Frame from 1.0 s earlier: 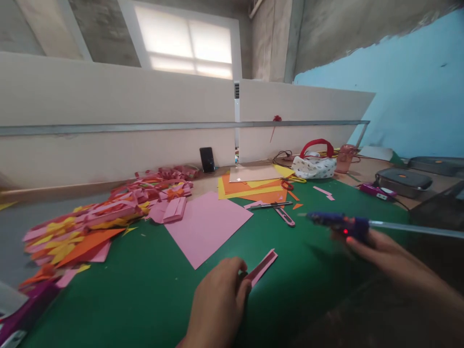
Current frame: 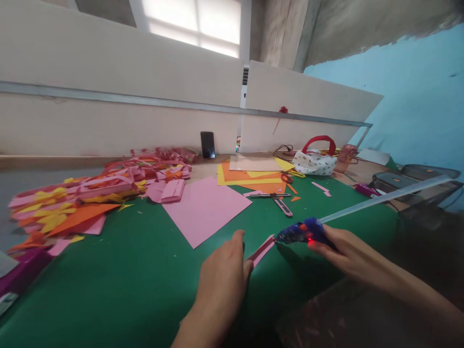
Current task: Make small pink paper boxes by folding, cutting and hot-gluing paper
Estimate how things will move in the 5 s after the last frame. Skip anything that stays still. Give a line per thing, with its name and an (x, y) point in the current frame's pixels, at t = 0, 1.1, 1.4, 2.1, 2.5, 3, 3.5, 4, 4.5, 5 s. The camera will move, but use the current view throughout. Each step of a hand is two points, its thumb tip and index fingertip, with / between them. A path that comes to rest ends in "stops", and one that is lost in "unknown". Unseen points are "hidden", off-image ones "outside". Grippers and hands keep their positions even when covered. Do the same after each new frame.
long folded pink paper strip: (254, 260) (231, 277) (226, 273) (233, 276) (233, 276) (238, 268) (233, 269) (223, 275) (224, 281) (213, 285)
blue hot glue gun: (303, 233) (298, 229) (285, 236) (288, 230) (272, 241) (292, 230) (259, 243) (252, 248) (211, 270) (227, 265)
left hand: (245, 262)/(243, 237) (198, 297)/(203, 272) (204, 289)/(215, 265) (208, 293)/(220, 269) (210, 289)/(220, 262) (216, 278)/(226, 252) (219, 272)/(230, 251) (206, 276)/(217, 258) stops
right hand: (310, 242)/(317, 249) (305, 239)/(309, 242) (292, 246)/(299, 251) (293, 240)/(302, 243) (279, 252)/(292, 256) (298, 237)/(304, 240) (268, 255)/(279, 255) (262, 258)/(278, 259) (232, 280)/(242, 275) (247, 274)/(257, 276)

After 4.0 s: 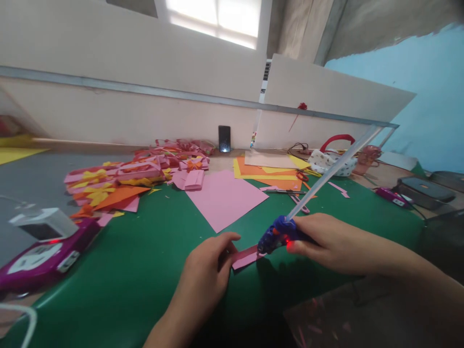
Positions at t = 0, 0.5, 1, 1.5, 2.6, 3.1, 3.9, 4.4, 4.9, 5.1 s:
long folded pink paper strip: (245, 258) (247, 263) (237, 265) (247, 259) (248, 263) (248, 257) (264, 254) (260, 253) (240, 207) (234, 186)
blue hot glue gun: (278, 234) (247, 247) (259, 245) (289, 235) (257, 244) (301, 233) (355, 203) stops
left hand: (230, 256)/(240, 242) (230, 253)/(241, 241) (231, 254)/(241, 242) (232, 256)/(241, 242) (234, 256)/(241, 245) (233, 255)/(240, 246) (231, 254)/(233, 244) (231, 255)/(232, 245) (243, 218)/(232, 201) (227, 195)/(227, 194)
right hand: (287, 245)/(300, 249) (261, 260)/(268, 258) (274, 257)/(281, 260) (298, 247)/(306, 252) (269, 256)/(276, 257) (308, 244)/(315, 249) (367, 207)/(353, 195) (301, 245)/(284, 223) (275, 196)/(258, 182) (255, 179)/(240, 169)

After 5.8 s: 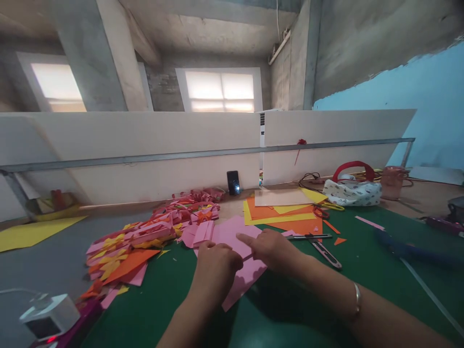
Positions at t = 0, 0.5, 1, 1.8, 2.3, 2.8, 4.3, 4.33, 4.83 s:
long folded pink paper strip: (245, 256) (241, 237) (247, 275) (305, 238) (303, 271) (302, 273) (316, 277) (316, 279) (277, 282)
partly folded pink paper box: (202, 233) (202, 233) (202, 233) (202, 233) (202, 233) hidden (252, 229) (253, 230) (232, 269)
left hand: (232, 263)/(239, 274) (239, 248)/(241, 259) (262, 250)/(265, 268) (273, 283)/(278, 302) unknown
right hand: (254, 252)/(238, 237) (262, 233)/(257, 207) (256, 235)/(253, 222) (287, 199)/(286, 205) (259, 233)/(266, 242) (260, 233)/(266, 243) (265, 237)/(268, 240) (264, 238)/(267, 241) (265, 238)/(263, 234)

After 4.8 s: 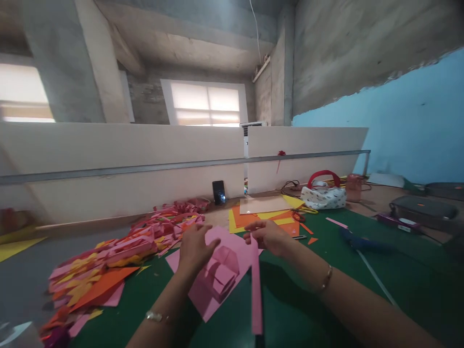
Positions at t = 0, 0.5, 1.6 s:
long folded pink paper strip: (256, 282) (253, 297) hidden
blue hot glue gun: (360, 243) (360, 243) (315, 296)
left hand: (224, 243)/(223, 234) (268, 248)/(267, 257) (275, 276)/(280, 283)
right hand: (246, 243)/(245, 239) (289, 264)/(283, 262) (313, 310)/(314, 307)

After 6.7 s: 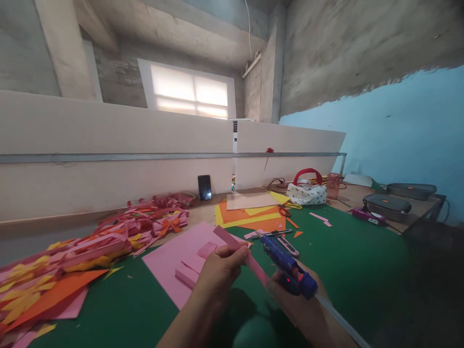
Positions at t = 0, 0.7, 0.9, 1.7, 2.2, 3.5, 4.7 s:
long folded pink paper strip: (250, 261) (261, 266) (260, 263) (261, 266) (263, 269) (258, 262) (243, 236)
blue hot glue gun: (289, 266) (300, 283) (304, 289) (301, 298) (294, 270) (306, 320) (277, 253)
left hand: (251, 247)/(249, 249) (272, 271)/(269, 267) (264, 264)/(265, 259) (269, 267)/(270, 266) (270, 266)/(269, 248) (263, 259)/(259, 242) (261, 259)/(255, 241)
right hand: (273, 283)/(279, 286) (281, 296)/(283, 294) (289, 297)/(290, 305) (298, 300)/(305, 308) (295, 272)/(301, 282) (308, 315)/(317, 322) (263, 263)/(265, 262)

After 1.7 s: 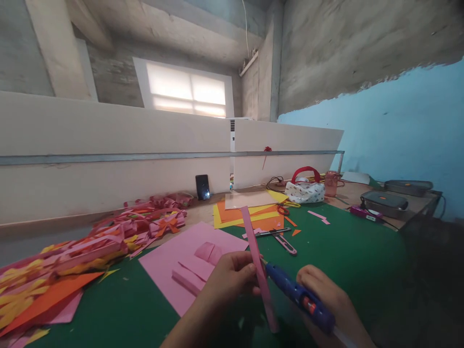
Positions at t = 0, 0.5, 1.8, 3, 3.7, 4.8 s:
long folded pink paper strip: (258, 266) (260, 269) (255, 262) (240, 236) (245, 266) (244, 259)
blue hot glue gun: (299, 297) (292, 270) (303, 319) (275, 252) (289, 273) (301, 277)
left hand: (267, 267)/(268, 266) (267, 265)/(267, 248) (260, 259)/(257, 242) (258, 259)/(252, 241) (224, 235)/(227, 234) (236, 239)/(238, 242)
right hand: (296, 300)/(303, 307) (293, 271)/(298, 281) (306, 314)/(314, 321) (261, 262)/(263, 262) (279, 287)/(278, 287) (285, 288)/(289, 299)

